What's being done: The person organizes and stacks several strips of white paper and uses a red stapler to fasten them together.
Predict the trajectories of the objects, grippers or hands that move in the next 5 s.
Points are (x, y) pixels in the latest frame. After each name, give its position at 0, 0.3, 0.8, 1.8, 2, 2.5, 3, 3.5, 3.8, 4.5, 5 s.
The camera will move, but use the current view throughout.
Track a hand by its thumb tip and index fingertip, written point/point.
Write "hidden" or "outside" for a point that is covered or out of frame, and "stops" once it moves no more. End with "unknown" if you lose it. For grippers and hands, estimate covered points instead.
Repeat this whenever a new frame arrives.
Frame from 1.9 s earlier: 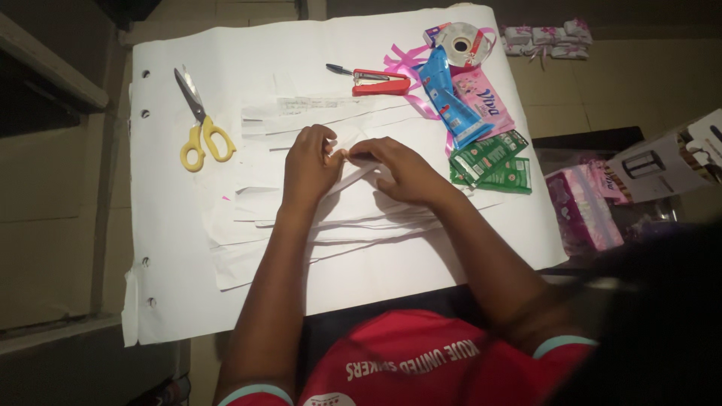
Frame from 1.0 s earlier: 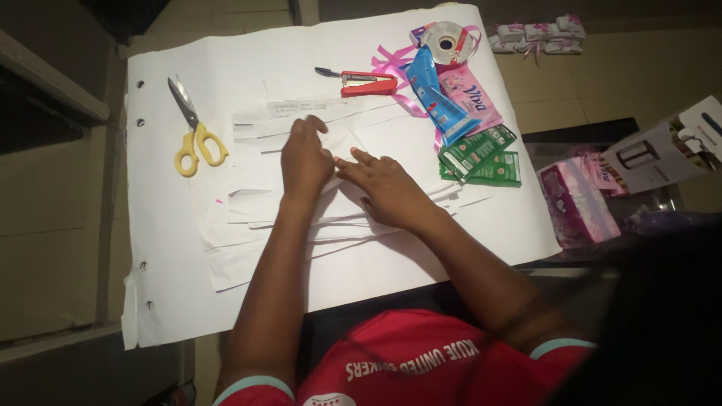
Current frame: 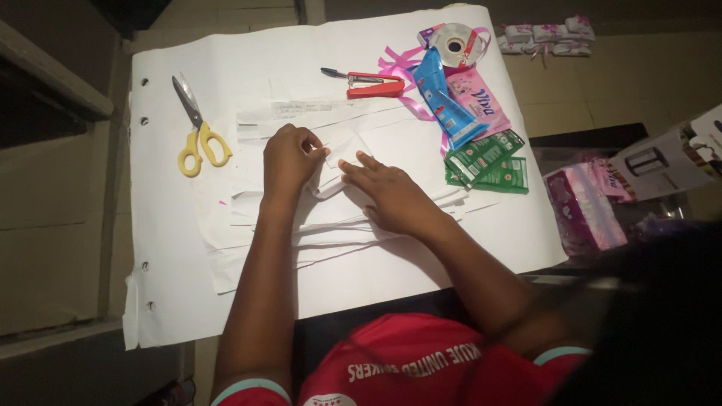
red stapler: (376, 86) (376, 86) (376, 86) (368, 77) (370, 78) (384, 66) (393, 149) (383, 159) (376, 158) (374, 152) (388, 153)
left hand: (324, 154)/(316, 148) (323, 151)/(315, 145) (334, 162)/(341, 157) (330, 162)/(336, 158) (334, 162)/(335, 157) (341, 170)/(335, 161) (344, 171)/(334, 163) (344, 171)/(336, 164) (346, 166)/(334, 164) stops
right hand: (369, 210)/(345, 178) (369, 212)/(345, 179) (363, 213)/(344, 175) (369, 89)/(371, 65) (373, 92)/(385, 73) (385, 79)/(399, 80) (401, 134)/(402, 157) (386, 144)/(395, 164) (377, 141)/(391, 163) (377, 133)/(389, 156) (402, 133)/(397, 156)

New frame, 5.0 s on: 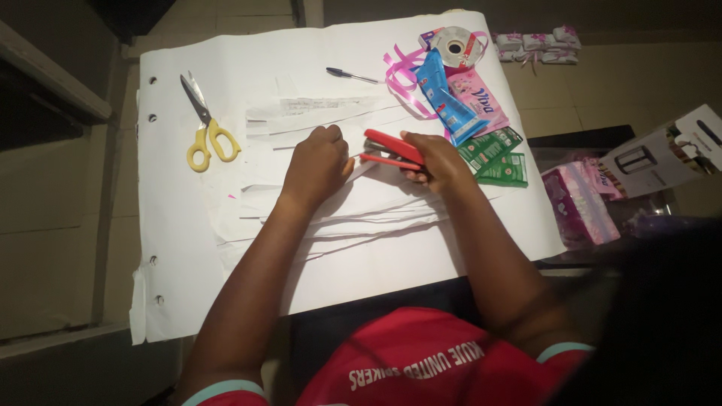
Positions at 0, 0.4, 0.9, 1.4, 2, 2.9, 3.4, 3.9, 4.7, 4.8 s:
red stapler: (393, 151) (406, 129) (369, 136) (368, 137) (387, 157) (371, 156) (373, 161) (372, 161) (375, 145) (377, 147)
left hand: (353, 162)/(341, 160) (351, 158)/(340, 161) (349, 157)/(342, 159) (353, 161)/(341, 159) (353, 156)/(341, 161) (354, 155)/(343, 160) (355, 159)/(343, 162) (357, 158)/(343, 161) (358, 155)/(348, 134) (358, 155)/(351, 133)
right hand: (406, 133)/(400, 155) (418, 146)/(398, 139) (369, 157)/(368, 136) (369, 156)/(367, 135) (390, 150)/(387, 164) (358, 145)/(374, 153) (364, 142)/(380, 140) (363, 144)/(377, 145) (370, 151)/(376, 138) (372, 153)/(379, 137)

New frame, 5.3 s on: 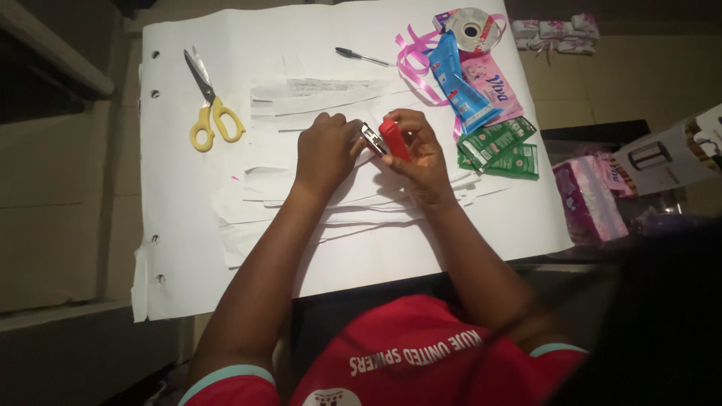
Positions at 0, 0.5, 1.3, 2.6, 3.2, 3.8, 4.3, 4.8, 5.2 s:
red stapler: (389, 142) (391, 140) (384, 134) (371, 133) (372, 122) (424, 105) (396, 99) (406, 64) (381, 24)
folded white paper packet: (362, 152) (362, 153) (365, 151) (362, 150) (362, 141) (360, 134) (363, 130) (362, 127) (359, 119)
left hand: (366, 142)/(358, 133) (365, 143)/(359, 133) (363, 139)/(356, 138) (363, 138)/(356, 133) (361, 131)/(351, 124) (364, 149)/(354, 138) (358, 151)/(358, 127) (359, 151)/(360, 122) (357, 147)/(357, 118)
right hand: (383, 161)/(395, 129) (389, 152)/(401, 123) (377, 142)/(383, 115) (377, 151)/(371, 121) (372, 138)/(376, 116) (425, 98)/(431, 67) (390, 109)/(389, 91) (408, 82)/(403, 41) (391, 28)/outside

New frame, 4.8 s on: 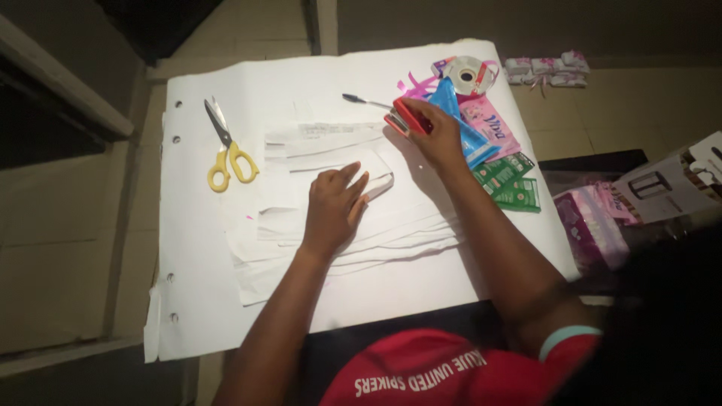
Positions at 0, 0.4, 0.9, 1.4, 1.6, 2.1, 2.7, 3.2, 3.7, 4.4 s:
red stapler: (408, 118) (384, 81) (381, 88) (395, 93) stops
folded white paper packet: (370, 179) (367, 173) (369, 173) (369, 187) (375, 186) (393, 179) (392, 179) stops
left hand: (367, 201)/(368, 176) (366, 198)/(365, 172) (366, 199)/(366, 172) (372, 202)/(369, 178) (371, 206)/(374, 178) (383, 198)/(390, 171) stops
right hand: (411, 135)/(405, 101) (394, 86)/(382, 58) (384, 106)/(378, 69) (378, 203)/(374, 163) (383, 201)/(379, 162) (405, 194)/(396, 160) (409, 191)/(397, 160) (410, 155)/(405, 131) (373, 82)/(377, 57) (381, 86)/(380, 68)

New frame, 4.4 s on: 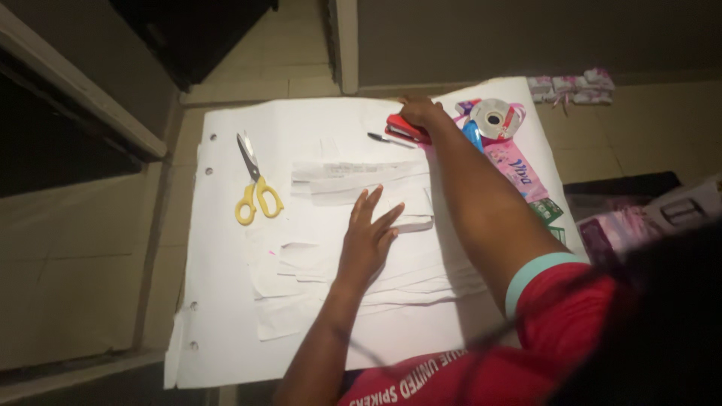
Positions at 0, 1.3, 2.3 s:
folded white paper packet: (406, 213) (402, 222) (415, 226)
pink ribbon: (457, 117) (457, 117) (464, 173)
left hand: (397, 232)/(403, 207) (401, 242)/(388, 201) (402, 232)/(379, 189)
right hand: (400, 117)/(400, 99) (419, 220)/(430, 188) (449, 193)/(456, 189)

